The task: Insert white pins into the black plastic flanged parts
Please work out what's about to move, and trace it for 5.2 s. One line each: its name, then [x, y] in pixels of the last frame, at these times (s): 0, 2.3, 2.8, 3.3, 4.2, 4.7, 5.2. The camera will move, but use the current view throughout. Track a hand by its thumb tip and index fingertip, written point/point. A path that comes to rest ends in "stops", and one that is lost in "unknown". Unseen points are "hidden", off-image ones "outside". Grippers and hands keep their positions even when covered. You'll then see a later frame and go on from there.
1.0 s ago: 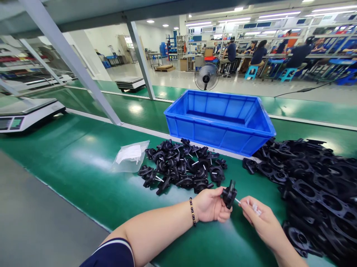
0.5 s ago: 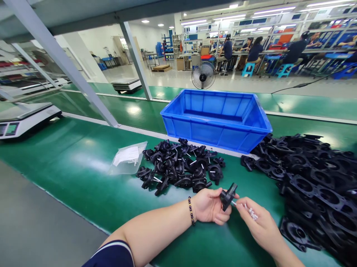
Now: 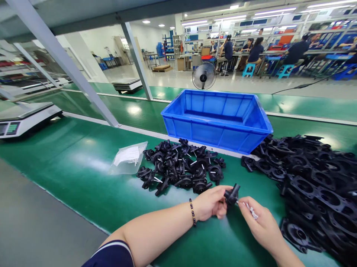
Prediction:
bunch of white pins: [252, 211] [258, 194] [261, 165] [256, 183] [270, 200] [258, 202] [251, 210]
black plastic flanged part: [232, 196] [215, 184] stops
black plastic flanged part: [249, 164] [249, 164] [246, 164] [240, 187] [235, 215] [231, 198] [231, 198]
left hand: [226, 189]/[234, 191] [238, 230]/[241, 216] [235, 219]/[238, 204] [233, 211]/[237, 196] [238, 217]/[236, 210] [231, 193]/[232, 200] [230, 193]/[229, 198]
right hand: [238, 205]/[238, 210] [250, 190]/[246, 190] [254, 162]/[250, 162] [247, 180]/[243, 179] [258, 193]/[254, 189] [246, 199]/[252, 209] [238, 205]/[239, 213]

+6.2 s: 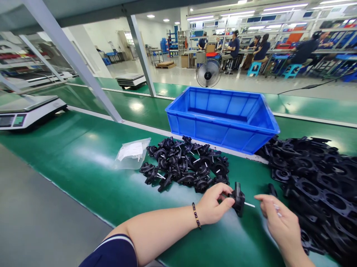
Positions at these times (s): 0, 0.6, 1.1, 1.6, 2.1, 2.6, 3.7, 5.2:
bunch of white pins: [277, 210] [280, 208] [275, 206] [281, 197] [260, 207] [256, 202] [256, 211] [252, 213]
black plastic flanged part: [238, 199] [243, 214] [228, 200] [214, 185] stops
black plastic flanged part: [272, 192] [272, 192] [272, 192] [269, 194] [237, 209] [237, 212] [234, 198] [235, 203]
left hand: [234, 201]/[231, 197] [246, 224]/[240, 212] [237, 212]/[240, 202] [243, 236]/[243, 218] [239, 224]/[236, 196] [242, 222]/[239, 211] [225, 190]/[236, 206] [235, 198]/[236, 202]
right hand: [262, 199]/[255, 200] [267, 198]/[260, 200] [263, 196]/[259, 198] [276, 194]/[275, 191] [246, 202]/[241, 205] [247, 198]/[245, 202] [244, 206]/[242, 210] [242, 209]/[240, 210]

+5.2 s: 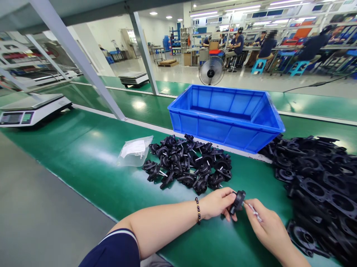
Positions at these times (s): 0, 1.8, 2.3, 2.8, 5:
bunch of white pins: [255, 212] [262, 201] hidden hidden hidden
black plastic flanged part: [237, 202] [217, 181] stops
left hand: [238, 196]/[238, 200] [247, 245]/[252, 236] [244, 230]/[247, 204] [242, 222]/[244, 200] [234, 192]/[244, 198]
right hand: [245, 208]/[243, 208] [251, 197]/[247, 199] unknown

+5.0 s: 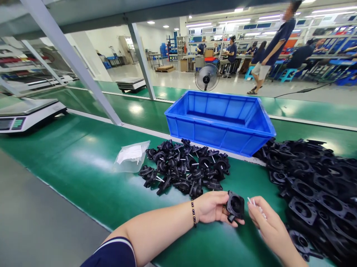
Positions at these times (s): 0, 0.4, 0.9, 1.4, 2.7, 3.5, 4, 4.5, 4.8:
bunch of white pins: hidden [260, 210] [256, 216] [251, 220] [269, 215] [260, 211] [266, 209] [253, 202] [258, 204]
black plastic flanged part: [235, 205] [235, 204] [233, 204] [234, 204] [241, 222] [247, 226] [247, 184] [239, 179] [231, 178]
left hand: [229, 196]/[240, 202] [231, 204]/[238, 197] [235, 209]/[238, 199] [238, 221]/[239, 200] [234, 224]/[235, 201] outside/[261, 253] [239, 217]/[232, 188] [240, 223]/[242, 207] [240, 221]/[241, 207]

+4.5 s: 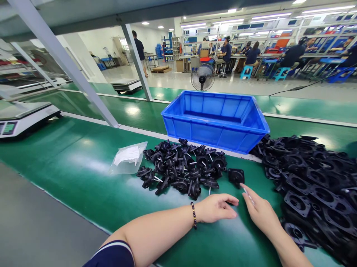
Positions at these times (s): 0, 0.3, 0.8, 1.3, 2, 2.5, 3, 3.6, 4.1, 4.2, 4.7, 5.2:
bunch of white pins: [250, 198] [255, 200] [296, 198] [272, 200] [264, 199] [253, 212] [250, 212] [249, 211] [254, 209] [260, 208] [253, 208] [282, 209]
black plastic flanged part: [236, 177] [228, 175] stops
black plastic flanged part: hidden hidden [288, 201] [231, 210] [231, 203] [231, 195] [231, 195] [232, 196] [234, 205] [234, 204] [231, 206] [257, 213]
left hand: [237, 219]/[240, 204] [237, 217]/[239, 203] [236, 214]/[236, 202] [234, 222]/[236, 197] [233, 202]/[232, 199] [235, 208]/[234, 191] [233, 215]/[235, 185] [231, 212]/[235, 187] [239, 222]/[236, 192] [239, 221]/[236, 193] [238, 218]/[236, 198] [229, 200]/[228, 199]
right hand: [245, 195]/[242, 186] [248, 196]/[244, 189] [285, 197]/[285, 196] [261, 194]/[257, 186] [253, 196]/[250, 193] [241, 208]/[234, 207] [240, 207]/[239, 210] [240, 204]/[238, 205] [243, 206]/[240, 207] [247, 202]/[243, 200] [242, 203]/[244, 211] [265, 201]/[267, 214]

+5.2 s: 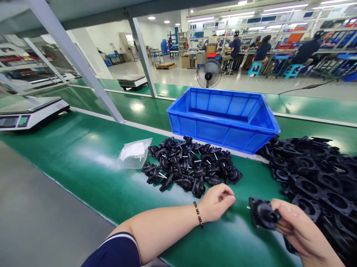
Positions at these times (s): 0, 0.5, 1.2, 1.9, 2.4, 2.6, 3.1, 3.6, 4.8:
bunch of white pins: [290, 212] [271, 204] [264, 200] [269, 201] [267, 201] [267, 201] [254, 208] [256, 208] [259, 211]
black plastic flanged part: [263, 214] [246, 202] [240, 202] [223, 181] stops
black plastic flanged part: hidden hidden hidden hidden hidden [263, 203] [243, 213] [238, 215] [240, 200]
left hand: [234, 200]/[233, 198] [230, 194]/[227, 205] [243, 241]/[240, 250] [241, 217]/[237, 190] [242, 216]/[236, 192] [243, 215]/[236, 193] [242, 225]/[243, 203] [236, 223]/[243, 208] [238, 205]/[244, 193]
right hand: [273, 203]/[273, 216] [261, 198]/[270, 211] [253, 194]/[259, 206] [260, 196]/[258, 197] unknown

